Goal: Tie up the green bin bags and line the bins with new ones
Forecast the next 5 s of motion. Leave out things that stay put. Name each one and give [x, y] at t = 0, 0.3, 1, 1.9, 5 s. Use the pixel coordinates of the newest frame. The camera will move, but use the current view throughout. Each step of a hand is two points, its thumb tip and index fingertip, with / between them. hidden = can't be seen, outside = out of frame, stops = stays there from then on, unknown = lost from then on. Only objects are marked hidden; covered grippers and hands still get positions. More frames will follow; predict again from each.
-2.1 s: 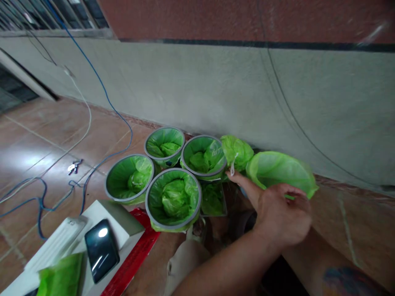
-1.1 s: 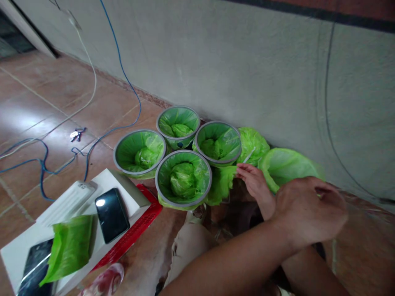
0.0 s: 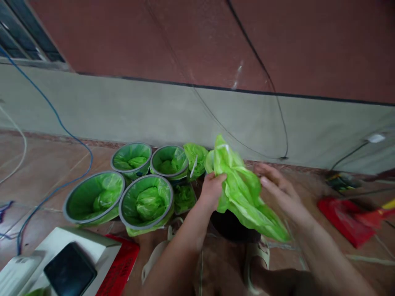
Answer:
green plastic bin bag: [242, 191] [257, 218] [263, 188] [256, 204] [239, 226]
left hand: [229, 176]/[230, 175] [246, 193]/[244, 191] [210, 179]/[206, 171] [246, 190]/[247, 178] unknown
right hand: [259, 176]/[258, 164] [259, 200]/[253, 196] [317, 206]/[309, 195] [266, 191]/[259, 184] [260, 288]/[253, 267]

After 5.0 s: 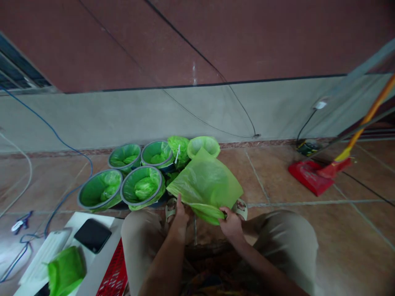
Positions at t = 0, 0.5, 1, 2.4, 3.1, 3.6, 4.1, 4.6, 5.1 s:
green plastic bin bag: [207, 186] [205, 193] [204, 188] [202, 178] [204, 180] [206, 185] [206, 182] [212, 182] [210, 180]
right hand: [220, 219]/[218, 210] [224, 175]/[229, 171] [220, 166]/[221, 168] [218, 189]/[214, 189] [217, 191]/[214, 190] [214, 183]/[211, 184] [218, 191]/[218, 192] [212, 168]/[213, 172] [228, 167]/[228, 169]

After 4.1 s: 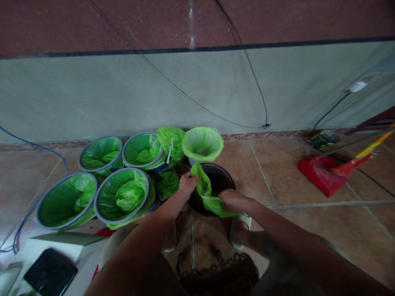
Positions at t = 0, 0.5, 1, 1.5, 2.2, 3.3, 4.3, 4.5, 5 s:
green plastic bin bag: [207, 194] [216, 197] [212, 193] [213, 197] [216, 198] [205, 194] [206, 191] [207, 192] [205, 202]
left hand: [198, 179]/[198, 180] [206, 181]/[208, 179] [193, 169]/[196, 174] [191, 172]/[192, 172] [195, 183]/[193, 179] [198, 171]/[196, 157] [184, 170]/[181, 172] [196, 178]/[192, 162] [210, 171]/[211, 173]
right hand: [222, 208]/[223, 208] [216, 177]/[216, 179] [236, 173]/[235, 175] [235, 182]/[235, 177] [230, 164]/[227, 164] [228, 166]/[222, 166] [242, 163]/[238, 164] [235, 167]/[231, 167] [221, 175]/[216, 173]

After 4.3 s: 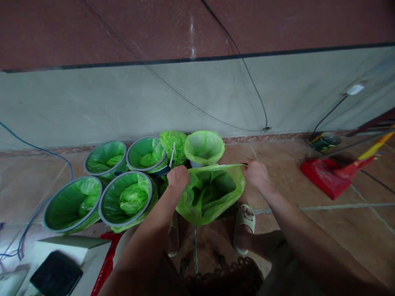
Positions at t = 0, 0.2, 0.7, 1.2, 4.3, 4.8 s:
green plastic bin bag: [209, 193] [210, 194] [208, 204] [210, 191] [214, 192] [211, 193]
left hand: [187, 173]/[184, 174] [199, 180]/[194, 165] [212, 174]/[213, 175] [195, 166]/[195, 168] [202, 220]/[201, 217] unknown
right hand: [243, 165]/[240, 166] [236, 169]/[232, 169] [223, 177]/[218, 176] [237, 170]/[233, 170] unknown

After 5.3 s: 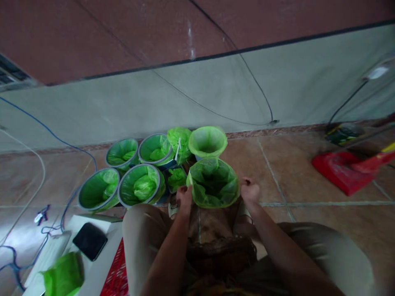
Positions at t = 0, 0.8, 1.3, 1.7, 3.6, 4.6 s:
left hand: [191, 186]/[188, 187] [187, 185]/[189, 187] [184, 178]/[187, 179] [187, 182]/[190, 182] [197, 182]/[192, 181] [205, 207]/[208, 205]
right hand: [242, 180]/[239, 179] [210, 188]/[207, 188] [203, 176]/[207, 173] [200, 179]/[199, 180] [211, 208]/[209, 206] [235, 194]/[231, 195]

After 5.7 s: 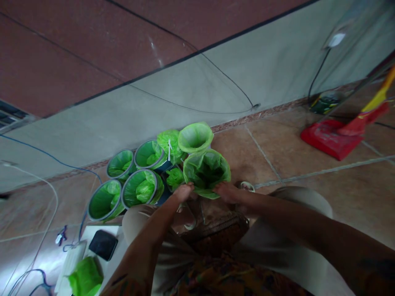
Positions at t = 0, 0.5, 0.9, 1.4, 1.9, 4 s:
left hand: [189, 192]/[193, 192] [195, 192]/[195, 180] [210, 196]/[208, 194] [209, 196]/[208, 194] [208, 197]/[207, 194] [182, 188]/[188, 175]
right hand: [221, 196]/[213, 193] [225, 184]/[219, 183] [226, 182]/[224, 185] [223, 178]/[218, 179] unknown

